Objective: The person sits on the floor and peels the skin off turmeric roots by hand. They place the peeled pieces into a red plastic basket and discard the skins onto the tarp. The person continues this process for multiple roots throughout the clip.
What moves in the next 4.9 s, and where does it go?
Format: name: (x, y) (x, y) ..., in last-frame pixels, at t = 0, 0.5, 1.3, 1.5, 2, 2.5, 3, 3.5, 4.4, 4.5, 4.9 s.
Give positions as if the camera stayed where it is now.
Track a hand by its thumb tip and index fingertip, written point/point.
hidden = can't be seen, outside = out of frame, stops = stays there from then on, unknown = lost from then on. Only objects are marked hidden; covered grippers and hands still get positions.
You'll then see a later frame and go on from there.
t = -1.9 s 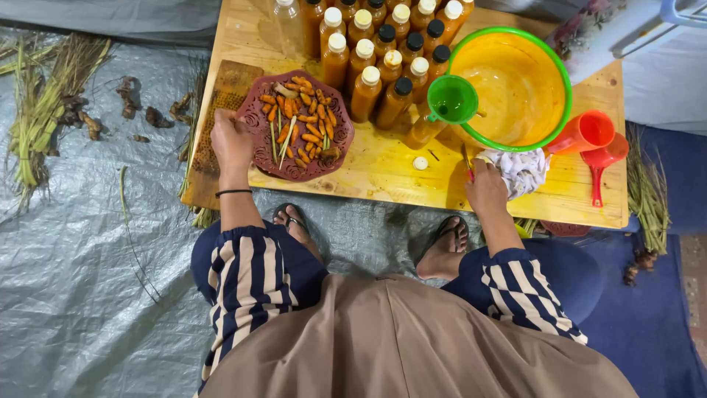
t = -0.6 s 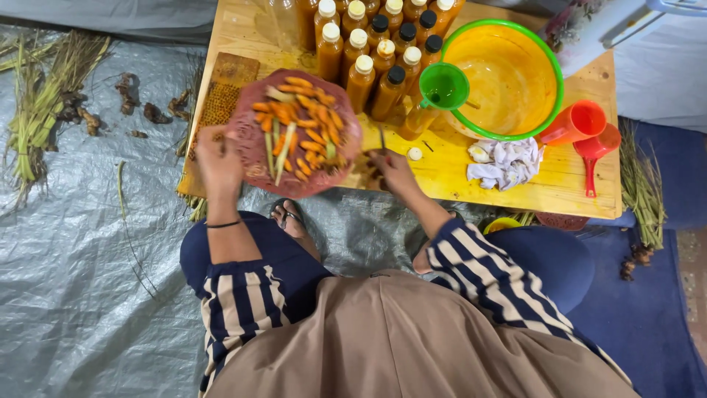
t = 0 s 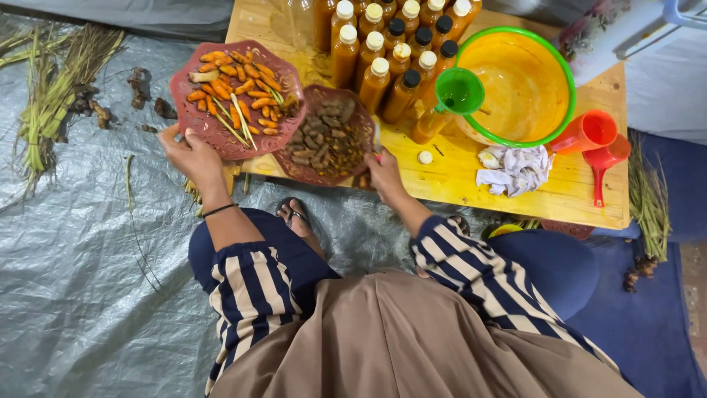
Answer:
red plastic plate of peeled turmeric: (237, 99) (256, 127) (251, 140) (249, 136) (260, 160) stops
red plastic plate of unpeeled turmeric: (324, 136) (349, 183) (345, 189) (343, 190) (353, 211) stops
small red-handled knife: (377, 148) (408, 190) (408, 188) (410, 185) (403, 197) (400, 191) (390, 196) (395, 197) (390, 197) (388, 201) (383, 216)
left hand: (189, 131)/(181, 125) (208, 145)/(202, 139) (211, 151)/(192, 143) (221, 153)/(183, 143) (341, 195)/(338, 181) (351, 190)/(347, 181) (338, 190)/(335, 184) (352, 195)/(351, 191) (367, 199)/(371, 187) stops
right hand: (363, 157)/(365, 152) (398, 197)/(397, 192) (400, 194)/(399, 189) (399, 194)/(400, 187) (393, 201)/(398, 184) (398, 198)/(395, 189) (394, 202)/(389, 188) (395, 203)/(392, 189) (398, 202)/(390, 194) (396, 207)/(389, 195) (389, 225)/(380, 204)

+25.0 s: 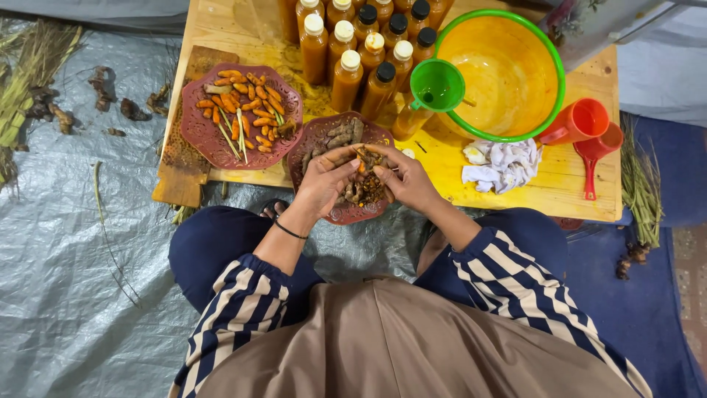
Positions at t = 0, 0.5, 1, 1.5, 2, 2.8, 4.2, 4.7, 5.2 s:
small turmeric root: (361, 161) (363, 164) (358, 157) (357, 150) (354, 148) (357, 150) (365, 154) (368, 157) (359, 151)
left hand: (358, 163)/(358, 148) (359, 165)/(359, 152) (354, 161)/(355, 142) (356, 156)/(355, 137) (355, 152)/(352, 134) (356, 155)/(355, 136) (362, 158)/(362, 140) (364, 161)/(364, 144) (357, 157)/(356, 138)

